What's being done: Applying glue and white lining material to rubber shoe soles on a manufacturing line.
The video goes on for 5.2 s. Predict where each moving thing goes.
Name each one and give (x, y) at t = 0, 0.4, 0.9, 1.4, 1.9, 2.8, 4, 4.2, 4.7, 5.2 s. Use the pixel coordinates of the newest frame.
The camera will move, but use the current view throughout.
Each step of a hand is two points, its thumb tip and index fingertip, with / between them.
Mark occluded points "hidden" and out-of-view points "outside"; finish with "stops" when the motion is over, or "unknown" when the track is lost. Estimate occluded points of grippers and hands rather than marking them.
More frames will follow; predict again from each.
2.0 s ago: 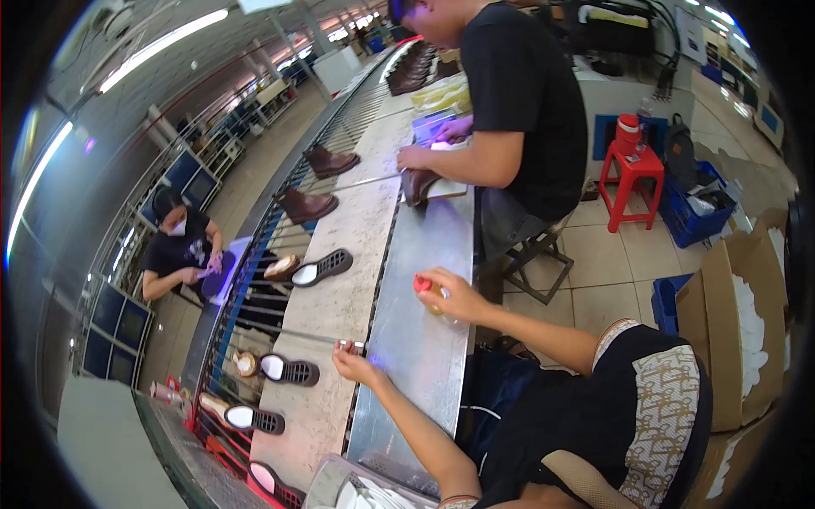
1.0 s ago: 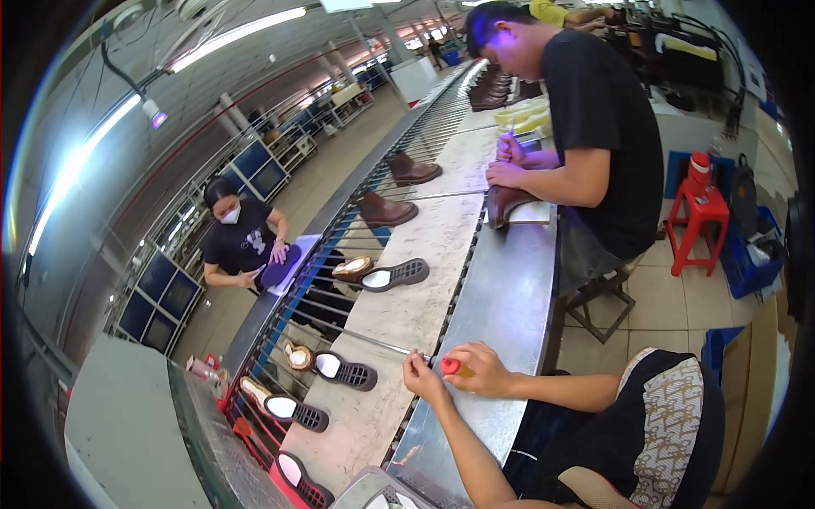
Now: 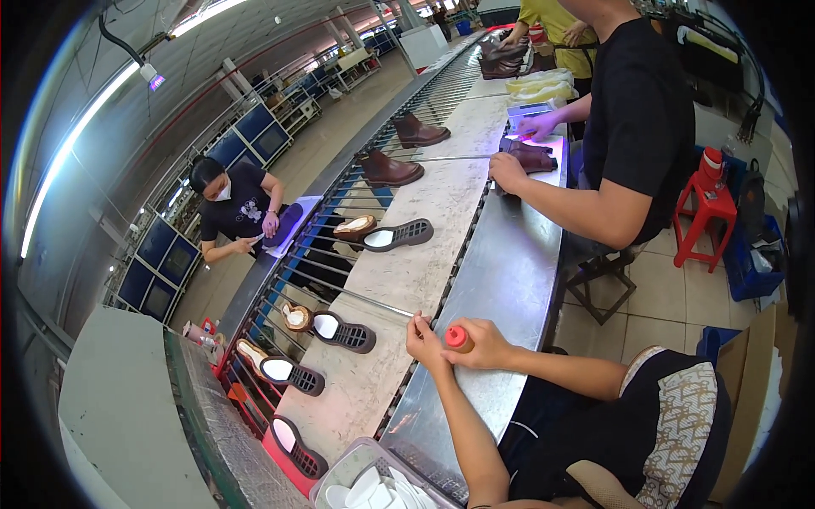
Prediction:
glue squeeze bottle with red cap: (460, 340) (459, 328) (457, 332) (452, 335) (451, 339) (451, 343) (450, 347) stops
left hand: (418, 317)/(422, 314) (428, 314)/(427, 318) (439, 315)/(436, 310) (425, 319)/(431, 321) (419, 328)/(428, 333) (416, 327)/(429, 323) (412, 334)/(415, 333) stops
right hand: (444, 356)/(452, 332) (442, 346)/(450, 319) (442, 348)/(446, 319) (437, 349)/(444, 324) (436, 354)/(444, 327) (434, 360)/(441, 333) (432, 365)/(439, 339) stops

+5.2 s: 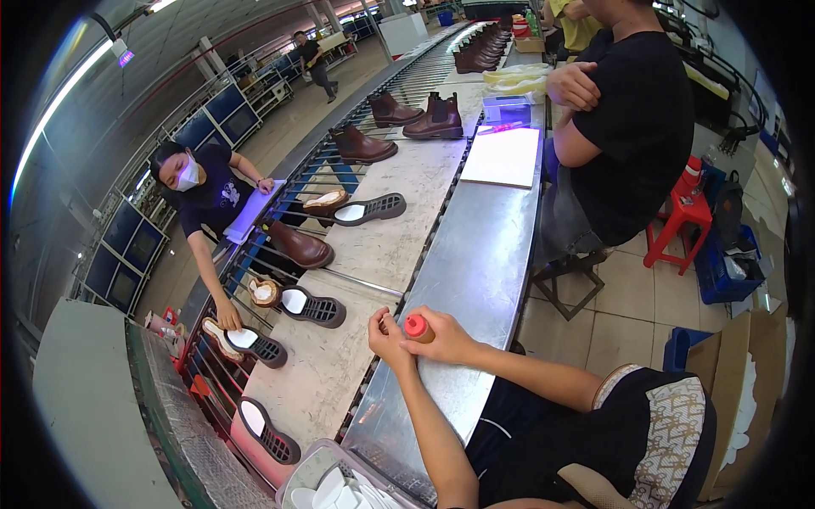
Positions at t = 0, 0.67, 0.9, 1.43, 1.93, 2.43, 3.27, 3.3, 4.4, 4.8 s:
left hand: (385, 315)/(386, 309) (386, 316)/(387, 312) (385, 317)/(386, 313) (387, 320)/(390, 316) (384, 319)/(372, 310) (386, 320)/(381, 310) (381, 323)/(362, 315) (382, 323)/(361, 315) (377, 321)/(367, 314) (378, 324)/(375, 322)

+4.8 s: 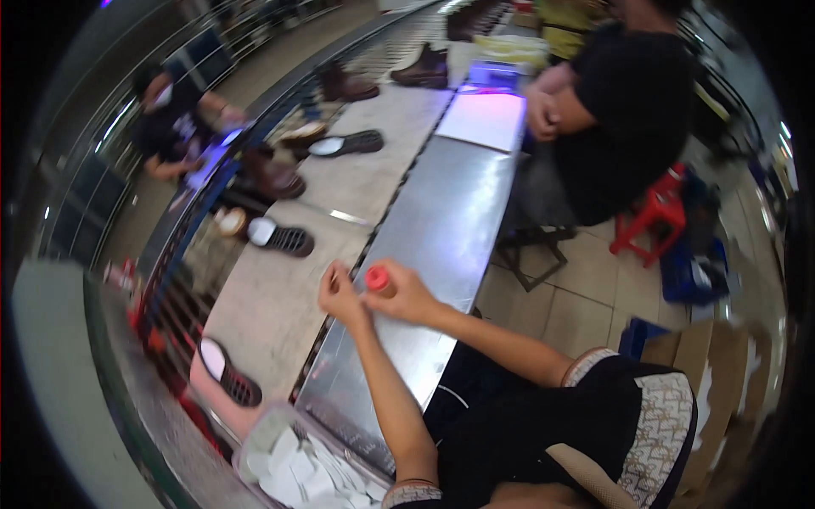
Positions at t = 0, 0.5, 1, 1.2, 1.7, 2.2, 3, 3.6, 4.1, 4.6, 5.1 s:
glue squeeze bottle with red cap: (381, 282) (396, 267) (388, 272) (374, 280) (373, 290) (383, 297) (388, 282) (377, 291) (383, 286) (383, 276) (380, 269)
left hand: (344, 261)/(341, 259) (355, 251)/(353, 247) (355, 252)/(355, 252) (346, 251)/(344, 251) (356, 243)/(357, 248) (353, 251)/(354, 259) (346, 253)/(345, 254) (348, 247)/(346, 246) (343, 246)/(344, 245) (337, 246)/(349, 242) (355, 271)/(362, 245)
right hand: (366, 297)/(373, 270) (374, 281)/(382, 262) (369, 290)/(377, 264) (359, 279)/(370, 251) (362, 280)/(363, 259) (375, 297)/(369, 281) (382, 278)/(387, 265) (387, 280)/(382, 267) (383, 277)/(391, 264) (363, 286)/(383, 250) (362, 290)/(383, 248)

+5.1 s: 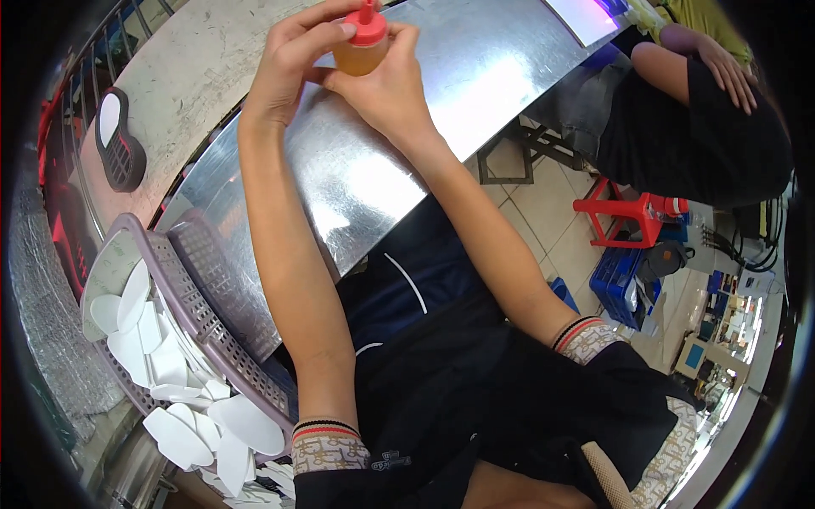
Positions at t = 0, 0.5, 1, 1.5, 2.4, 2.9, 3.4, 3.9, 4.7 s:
glue squeeze bottle with red cap: (362, 48) (353, 50) (322, 54) (323, 56) (328, 50) (330, 54) (335, 48) (339, 45) (330, 53)
left hand: (326, 26)/(357, 0) (315, 29)/(321, 13) (266, 36)/(282, 24) (269, 33)/(284, 36) (265, 23)/(286, 18) (278, 33)/(252, 25) (279, 14)/(254, 5) (298, 5)/outside (305, 2)/outside
right hand: (314, 73)/(377, 30) (319, 79)/(374, 42) (309, 86)/(346, 32) (313, 84)/(345, 45) (316, 81)/(353, 40) (324, 75)/(354, 39) (324, 71)/(361, 35) (328, 71)/(368, 33) (323, 86)/(350, 40)

